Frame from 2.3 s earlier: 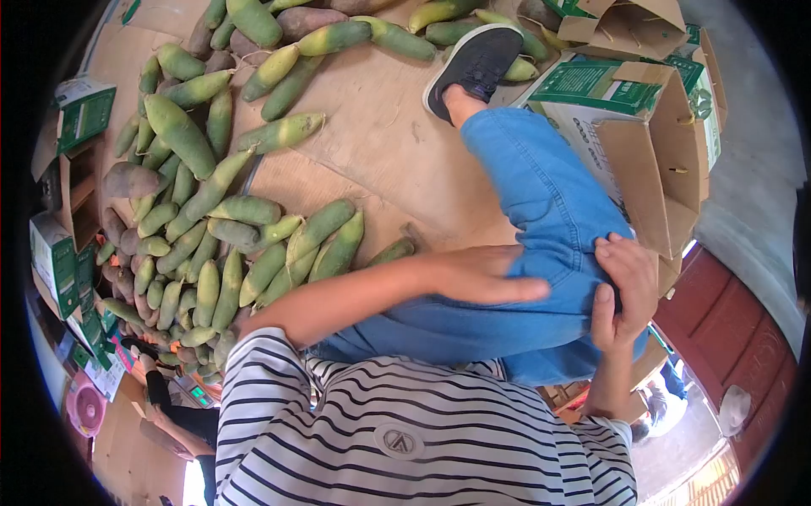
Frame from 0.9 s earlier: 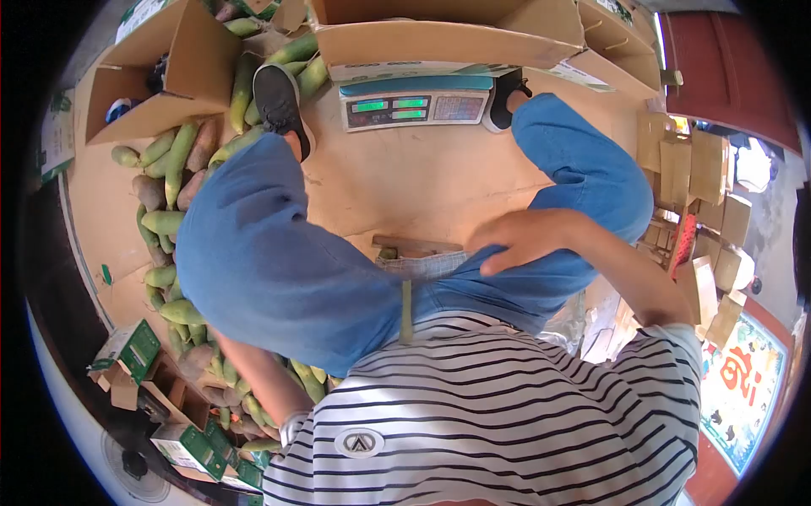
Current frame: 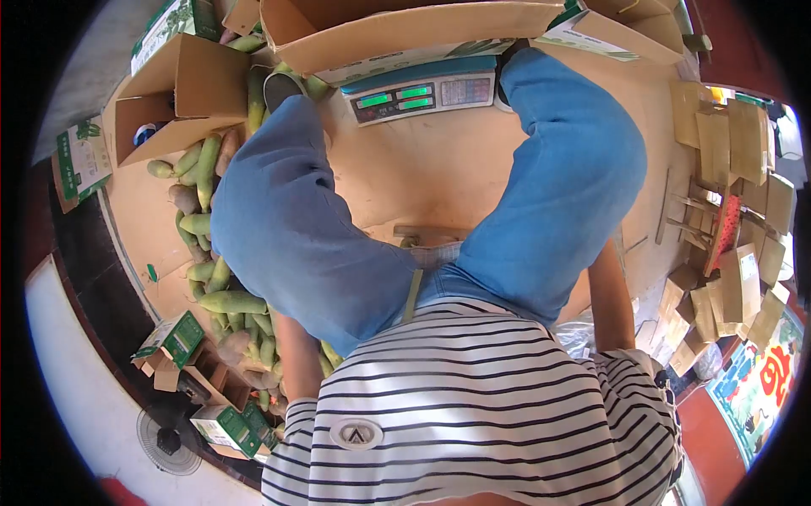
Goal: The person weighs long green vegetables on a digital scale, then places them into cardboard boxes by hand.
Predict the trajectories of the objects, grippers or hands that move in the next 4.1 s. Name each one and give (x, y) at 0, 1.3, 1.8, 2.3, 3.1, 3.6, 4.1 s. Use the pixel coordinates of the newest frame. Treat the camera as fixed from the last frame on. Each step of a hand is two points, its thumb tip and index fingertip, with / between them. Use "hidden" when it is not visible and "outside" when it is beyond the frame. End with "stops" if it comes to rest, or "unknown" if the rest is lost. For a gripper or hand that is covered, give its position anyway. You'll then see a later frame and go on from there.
green and white cardboard box with yellow handles: (412, 32) (412, 32) (412, 32) (412, 32) (412, 32) outside outside
short green radish: (295, 311) (295, 311) (295, 311) (295, 311) (295, 311) (292, 317) (291, 292)
left hand: (248, 241)/(264, 224) (238, 161)/(259, 153) (319, 204)/(283, 143) (314, 171)/(282, 132) (312, 253)/(287, 234) (314, 308)/(302, 294) (300, 293)/(286, 282)
right hand: (584, 172)/(567, 158) (561, 61)/(547, 67) (621, 24)/(618, 28) outside (424, 31)/(418, 13) (416, 49)/(411, 20) (418, 50)/(423, 12)

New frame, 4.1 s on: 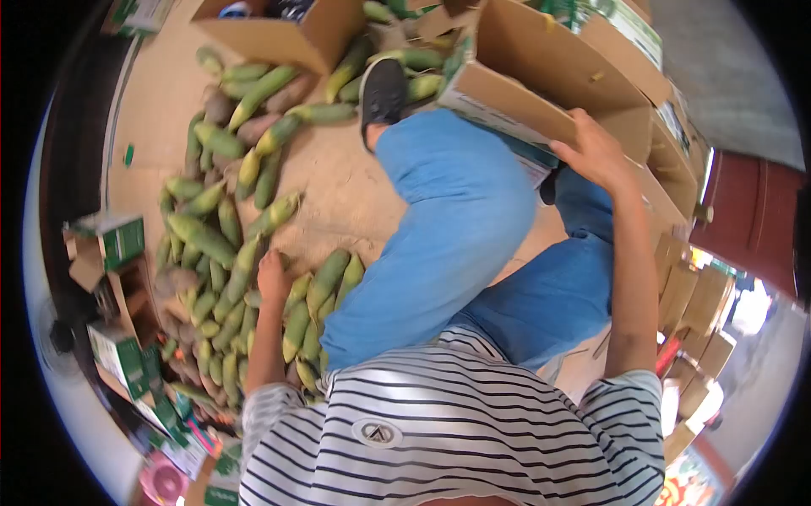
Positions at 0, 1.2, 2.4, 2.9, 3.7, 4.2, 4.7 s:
green and white cardboard box with yellow handles: (551, 89) (543, 79) (550, 87) (554, 92) (548, 120) (547, 95) (547, 83)
yellow-green radish with a thin root: (274, 215) (274, 215) (301, 186) (564, 59) (501, 85) hidden hidden
left hand: (286, 268)/(277, 249) (300, 263)/(287, 253) (318, 195)/(303, 184) (532, 75)/(534, 32) (521, 238)/(528, 177) (528, 243)/(538, 179) (325, 281)/(312, 271)
right hand: (559, 143)/(575, 119) (552, 137)/(563, 112) (564, 134)/(571, 127) (566, 140)/(576, 134) (556, 182)/(549, 174) (566, 153)/(561, 141) (568, 130)/(573, 105)

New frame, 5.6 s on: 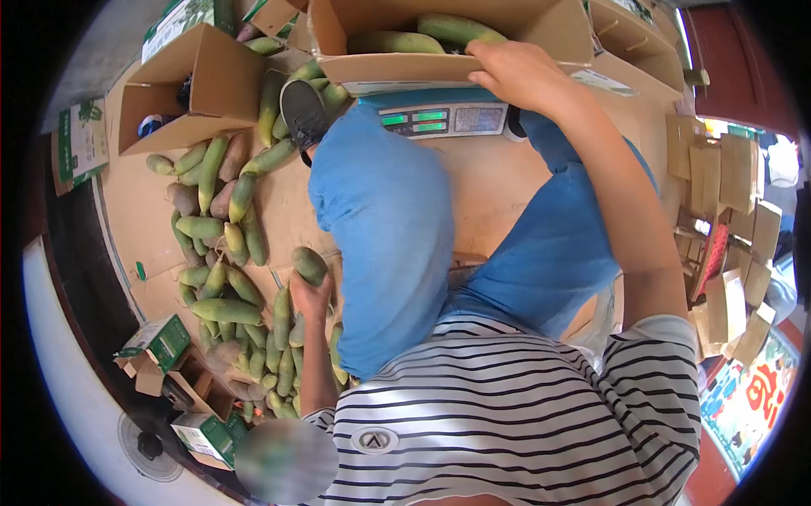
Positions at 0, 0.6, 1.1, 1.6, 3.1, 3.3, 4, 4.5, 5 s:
green and white cardboard box with yellow handles: (450, 38) (461, 44) (463, 35) (478, 48) (431, 20) (442, 32) (463, 62) (472, 73) outside
thick green radish: (309, 266) (157, 142) (408, 17) stops
green radish with a tapered yellow tip: hidden hidden hidden hidden (319, 205) (270, 171) hidden hidden (524, 33)
left hand: (325, 275)/(302, 271) (258, 91)/(193, 86) (434, 196)/(415, 147) (380, 225)/(365, 198) (320, 215)/(319, 219) (290, 196)/(272, 192) (567, 87)/(575, 19) (359, 52)/(339, 14) (345, 59)/(327, 6)
right hand: (476, 74)/(479, 56) (480, 82)/(484, 61) (486, 64)/(490, 39) (506, 55)/(516, 43) (481, 62)/(477, 31) (487, 66)/(478, 29) (496, 61)/(494, 52) (734, 102)/(742, 61) unknown

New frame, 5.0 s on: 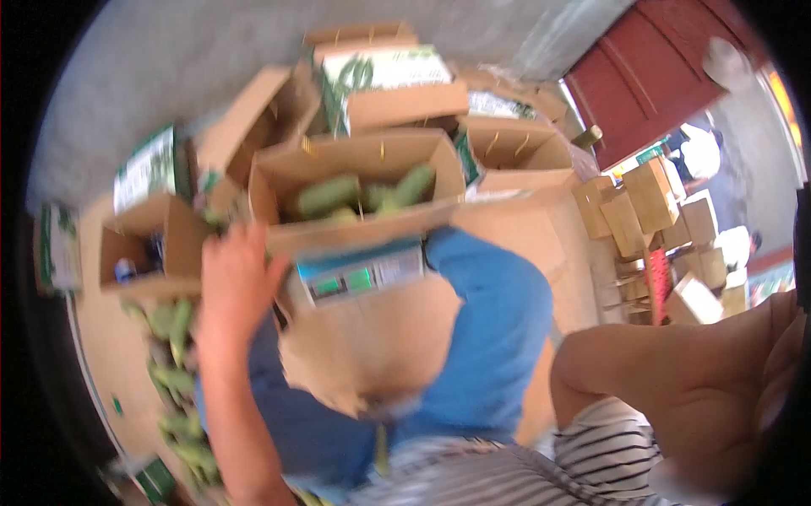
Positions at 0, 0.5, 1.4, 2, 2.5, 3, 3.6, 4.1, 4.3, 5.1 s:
green and white cardboard box with yellow handles: (357, 190) (357, 203) (344, 197) (337, 195) (322, 197) (351, 201) (553, 321) (567, 364) (579, 363) (554, 368)
green and white cardboard box with yellow handles: (517, 157) (517, 157) (517, 157) (517, 157) (517, 157) (517, 157) (517, 157) (517, 157) (517, 157) (525, 171)
left hand: (278, 258)/(260, 218) (277, 254)/(259, 237) (269, 246)/(253, 226) (272, 243)/(258, 226) (256, 204)/(243, 214) (261, 194)/(242, 205) (521, 328)/(507, 332) (556, 343)/(546, 347) (496, 279)/(489, 284) (378, 292)/(369, 281)

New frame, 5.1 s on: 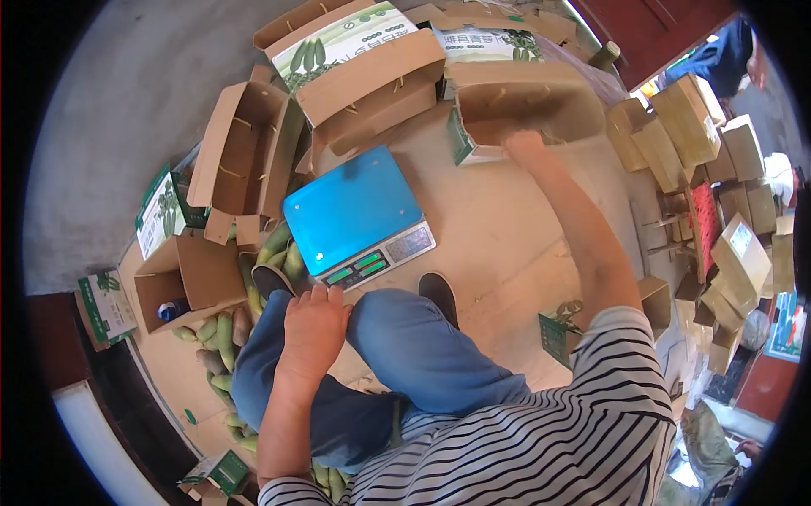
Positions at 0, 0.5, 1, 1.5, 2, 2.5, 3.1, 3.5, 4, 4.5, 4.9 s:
green and white cardboard box with yellow handles: (526, 114) (550, 196) (428, 163) (330, 179) (294, 218) (316, 211) (316, 211) (316, 211) (316, 211) (330, 211) (333, 206)
pale green tapered radish: hidden hidden hidden hidden (350, 477) (350, 477) (350, 477) (353, 456) (357, 445) (295, 404) (194, 347)
left hand: (346, 310)/(334, 302) (344, 320)/(334, 313) (351, 324)/(340, 318) (328, 329)/(326, 313) (264, 299)/(246, 291) (301, 423)/(292, 419) (386, 454)/(365, 446) (387, 448)/(367, 436) (381, 448)/(363, 440) (312, 399)/(285, 396) (217, 341)/(188, 332)
right hand: (508, 150)/(510, 150) (563, 242)/(570, 231) (463, 247)/(463, 236) (356, 257)/(332, 237) (302, 351)/(284, 331) (262, 434)/(250, 430) (263, 425)/(253, 421) (261, 426)/(250, 422) (253, 380)/(240, 354) (354, 262)/(346, 245) (358, 259)/(354, 245)

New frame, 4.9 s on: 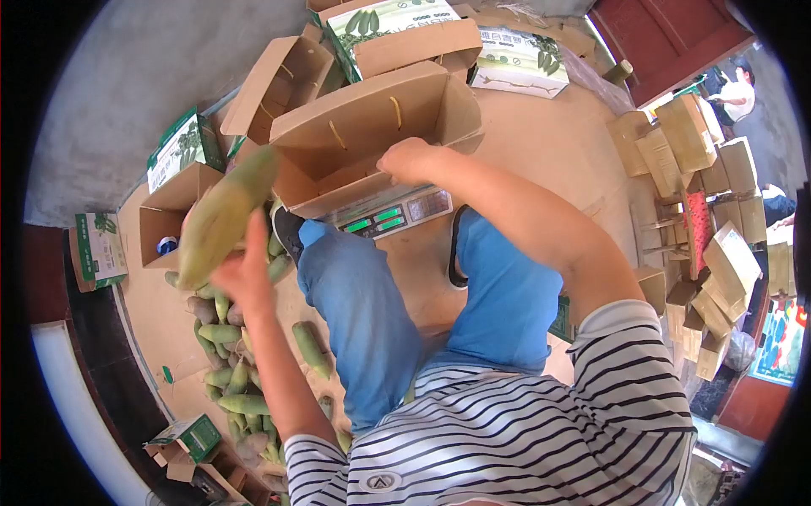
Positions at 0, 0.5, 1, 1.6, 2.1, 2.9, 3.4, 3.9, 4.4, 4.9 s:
green and white cardboard box with yellow handles: (376, 142) (368, 140) (357, 152) (356, 149) (384, 145) (370, 148) (345, 155) (354, 147) (357, 145) (350, 144)
pale green tapered radish: (228, 215) (359, 176) hidden hidden hidden hidden hidden hidden hidden hidden
green radish with a blunt end: (312, 348) (312, 348) (311, 346) (316, 335) (208, 264) (337, 181) hidden hidden hidden hidden
long green radish with a pointed tip: (349, 408) (349, 408) (349, 408) (349, 408) hidden hidden (379, 374) (305, 352) (296, 199) (296, 199)
left hand: (255, 217)/(223, 204) (320, 184)/(303, 161) (329, 372)/(315, 371) (332, 344)/(319, 351) (245, 266)/(214, 264) (315, 340)/(303, 333) (389, 401)/(382, 404) (321, 372)/(320, 374) (280, 243)/(263, 244) (389, 394)/(380, 396)
right hand: (398, 185)/(394, 174) (397, 183)/(394, 175) (387, 183)/(383, 174) (385, 182)/(382, 172) (395, 183)/(389, 171) (391, 183)/(384, 173) (381, 185)/(374, 180) (386, 182)/(383, 174) stops

